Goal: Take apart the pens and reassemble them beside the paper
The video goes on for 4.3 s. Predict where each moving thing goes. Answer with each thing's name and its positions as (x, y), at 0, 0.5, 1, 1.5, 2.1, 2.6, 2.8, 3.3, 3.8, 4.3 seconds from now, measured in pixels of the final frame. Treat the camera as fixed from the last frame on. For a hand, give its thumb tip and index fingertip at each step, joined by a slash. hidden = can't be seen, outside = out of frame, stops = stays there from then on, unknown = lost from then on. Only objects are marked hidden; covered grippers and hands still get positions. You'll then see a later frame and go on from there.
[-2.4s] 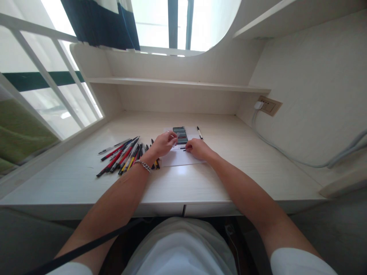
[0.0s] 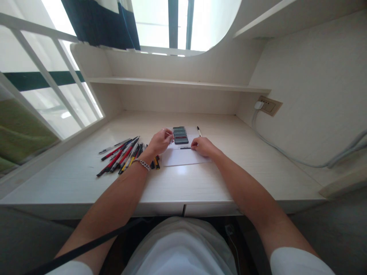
clear and grey click pen: (171, 135) (175, 136) (175, 138) (181, 141) (181, 140) (176, 134) (176, 134) (175, 135) (178, 139) (180, 140)
black ink refill: (186, 147) (191, 135) (190, 136) (185, 140) (184, 140) (179, 130) (179, 130) (177, 133) (181, 137) (183, 139)
clear pen barrel section: (186, 146) (186, 146) (186, 146) (186, 146) (186, 146) (188, 147) (188, 147) (191, 141) (191, 134) (191, 136)
left hand: (173, 136)/(173, 136) (173, 139)/(174, 136) (174, 141)/(175, 139) (178, 144)/(179, 143) (178, 144)/(179, 143) (173, 140)/(174, 138) (173, 139)/(174, 138) (171, 140)/(172, 138) (173, 143)/(175, 141) (174, 144)/(176, 143)
right hand: (192, 148)/(191, 148) (197, 136)/(195, 136) (198, 135)/(195, 136) (191, 138)/(189, 139) (189, 134)/(190, 141) (188, 147)/(186, 146) (187, 147)/(186, 146) (192, 141)/(190, 142) (194, 134)/(192, 133) (192, 136)/(190, 136)

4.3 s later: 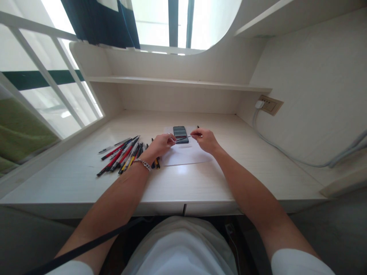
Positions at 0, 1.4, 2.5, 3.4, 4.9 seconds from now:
right hand: (193, 136)/(190, 135) (200, 135)/(197, 133) (192, 139)/(189, 138) (189, 142)/(189, 139) (188, 141)/(189, 143)

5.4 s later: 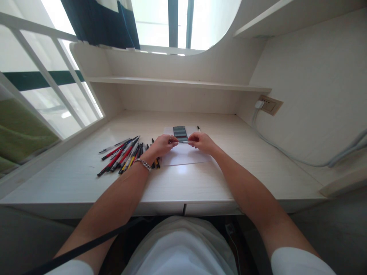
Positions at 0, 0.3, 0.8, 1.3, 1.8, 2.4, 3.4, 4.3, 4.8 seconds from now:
clear and grey click pen: (183, 142) (184, 143) (184, 142) (183, 140) (198, 133) (199, 135) (201, 135) (192, 136) (181, 139)
left hand: (178, 143)/(178, 144) (176, 144)/(178, 144) (177, 144)/(178, 143) (184, 145)/(183, 139) (181, 144)/(179, 140) (180, 145)/(179, 142) (172, 142)/(175, 140) (162, 146)/(167, 141) (164, 149)/(167, 142)
right hand: (188, 144)/(188, 141) (189, 141)/(190, 146) (189, 141)/(190, 146) (182, 147)/(180, 140) (202, 117)/(195, 133) (206, 117)/(200, 134) (208, 116)/(201, 133) (179, 135)/(182, 138) (172, 143)/(173, 142)

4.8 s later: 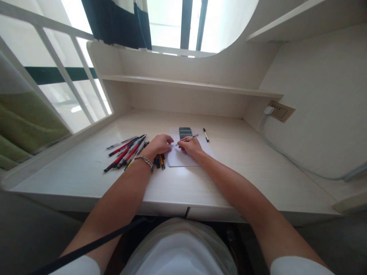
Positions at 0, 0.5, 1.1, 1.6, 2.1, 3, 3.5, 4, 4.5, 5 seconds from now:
clear and grey click pen: (188, 141) (188, 140) (186, 141) (194, 137) (192, 137) (189, 140) (192, 141) (214, 136) (210, 136) (209, 135)
left hand: (170, 149)/(173, 143) (170, 149)/(174, 143) (170, 150)/(173, 143) (172, 149)/(174, 142) (185, 140)/(184, 140) (180, 141)/(181, 139) (184, 143)/(185, 137) (182, 145)/(183, 142) stops
right hand: (178, 144)/(179, 143) (180, 144)/(179, 145) (180, 144)/(179, 146) (183, 137)/(185, 139) (191, 131)/(193, 138) (196, 134)/(195, 141) (202, 147)/(201, 147) (215, 138)/(216, 139) (210, 137)/(211, 139) (210, 139)/(209, 140)

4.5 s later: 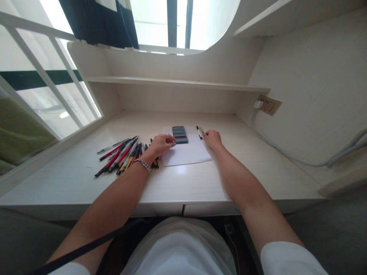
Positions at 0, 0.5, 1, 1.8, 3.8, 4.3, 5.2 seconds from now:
clear pen with grey grip: (112, 146) (112, 146) (112, 146) (114, 144) (186, 149) (181, 150) (184, 143)
left hand: (175, 145)/(176, 142) (176, 144)/(176, 142) (174, 144)/(175, 142) (119, 139)/(120, 138) (176, 147)/(177, 146) (167, 143)/(169, 142) (178, 146)/(178, 143)
right hand: (203, 135)/(204, 137) (203, 136)/(202, 137) (202, 136)/(201, 137) (190, 132)/(189, 134) (192, 143)/(191, 145) (191, 149)/(191, 148) (187, 138)/(189, 147)

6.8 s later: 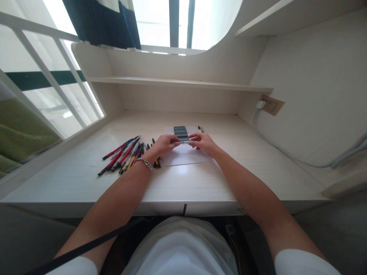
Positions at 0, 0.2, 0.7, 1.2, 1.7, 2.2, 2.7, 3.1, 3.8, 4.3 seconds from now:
clear pen with grey grip: (185, 142) (186, 142) (185, 142) (186, 142) (185, 141) (180, 140) (179, 142) (179, 143) (180, 142) (176, 142)
left hand: (179, 144)/(180, 144) (180, 144)/(180, 143) (180, 143)/(180, 144) (180, 144)/(179, 145) (174, 147)/(182, 142) (172, 146)/(177, 143) stops
right hand: (188, 142)/(189, 139) (189, 138)/(190, 144) (189, 138)/(190, 144) (189, 138)/(190, 143) (190, 142)/(190, 140) (195, 140)/(195, 137) (188, 143)/(187, 142) (188, 144)/(187, 142) (190, 142)/(188, 143) (187, 147)/(185, 147)

